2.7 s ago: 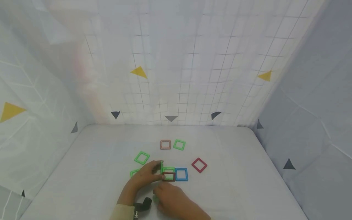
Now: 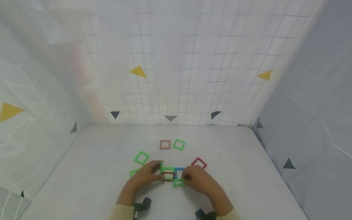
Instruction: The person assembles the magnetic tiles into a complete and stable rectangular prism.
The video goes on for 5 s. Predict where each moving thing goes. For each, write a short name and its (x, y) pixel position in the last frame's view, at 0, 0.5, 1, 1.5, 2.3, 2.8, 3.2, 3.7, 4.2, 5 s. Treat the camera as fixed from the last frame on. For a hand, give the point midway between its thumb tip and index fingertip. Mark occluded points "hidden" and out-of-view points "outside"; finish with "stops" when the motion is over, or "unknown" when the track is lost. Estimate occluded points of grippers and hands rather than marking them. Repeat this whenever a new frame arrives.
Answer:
magnetic tile assembly: (172, 173) (172, 173) (172, 173) (172, 173) (172, 173) (174, 174) (174, 175) (173, 178) stops
green square magnetic tile: (179, 183) (181, 178) (181, 178) (182, 178) (182, 178) (182, 178) (181, 180) (175, 187) (174, 190) (174, 190)
right hand: (186, 181) (188, 178) (187, 175) (199, 167) (201, 166) (202, 166) (202, 167) (199, 167) (196, 166) (201, 166)

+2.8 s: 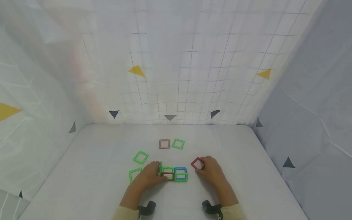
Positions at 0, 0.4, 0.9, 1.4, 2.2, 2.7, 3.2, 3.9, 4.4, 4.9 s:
green square magnetic tile: (181, 177) (180, 179) (174, 187) (173, 189) stops
red square magnetic tile: (197, 164) (198, 164) (194, 164) (192, 164) (193, 161) (187, 163) (181, 166) (176, 168) stops
right hand: (201, 166) (202, 167) (199, 166) (195, 165) (200, 165) (192, 168) (186, 171) (181, 172) (181, 173) (193, 165)

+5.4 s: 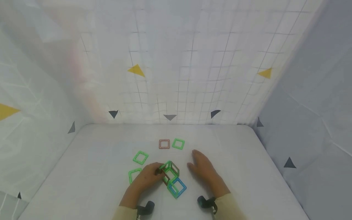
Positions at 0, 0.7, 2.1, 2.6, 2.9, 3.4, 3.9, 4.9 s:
green square magnetic tile: (178, 144) (178, 144) (182, 153) (187, 160) (189, 163) stops
right hand: (194, 157) (187, 149) (189, 159) (193, 166) (195, 169) (195, 167) (196, 165) (194, 170)

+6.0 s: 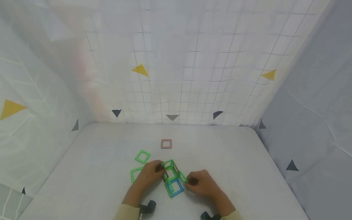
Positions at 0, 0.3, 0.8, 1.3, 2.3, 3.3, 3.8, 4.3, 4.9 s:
green square magnetic tile: (169, 188) (169, 189) (169, 189) (169, 189) (168, 189) (165, 187) (164, 180) stops
red square magnetic tile: (175, 168) (176, 168) (176, 168) (176, 168) (176, 168) (180, 171) (184, 179) (185, 181) (184, 182)
green square magnetic tile: (183, 178) (183, 178) (181, 179) (181, 180) (181, 180) (179, 187) (175, 191) (176, 192) (173, 191)
left hand: (169, 168) (169, 168) (169, 168) (168, 168) (168, 177) (167, 173) (165, 176) (167, 182) (168, 182)
right hand: (188, 184) (187, 185) (185, 186) (185, 185) (177, 156) (183, 161) (191, 174) (193, 177) (192, 179)

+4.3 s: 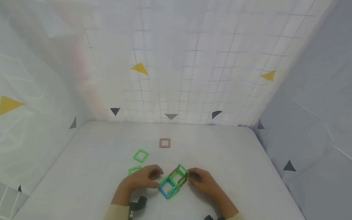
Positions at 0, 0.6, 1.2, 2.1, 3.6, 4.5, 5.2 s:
magnetic tile assembly: (174, 182) (173, 181) (173, 179) (175, 174) stops
green square magnetic tile: (164, 180) (163, 179) (163, 175) (167, 168) (168, 165) stops
green square magnetic tile: (174, 191) (171, 190) (167, 187) (168, 180) (169, 178) stops
green square magnetic tile: (134, 170) (134, 170) (134, 170) (134, 170) (134, 170) (140, 171) (141, 172)
left hand: (165, 181) (166, 182) (166, 175) (167, 166) (167, 171) (145, 172) (147, 173)
right hand: (191, 176) (190, 178) (188, 183) (190, 180) stops

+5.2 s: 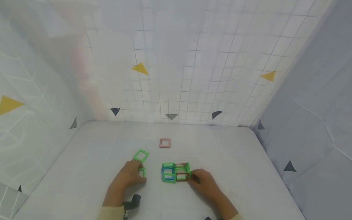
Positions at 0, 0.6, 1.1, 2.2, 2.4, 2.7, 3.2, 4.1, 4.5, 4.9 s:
green square magnetic tile: (141, 172) (146, 167) (152, 164) (159, 168) (160, 170) stops
left hand: (147, 174) (155, 167) (159, 164) (164, 167) (165, 168) (165, 169) (163, 165) (145, 155) stops

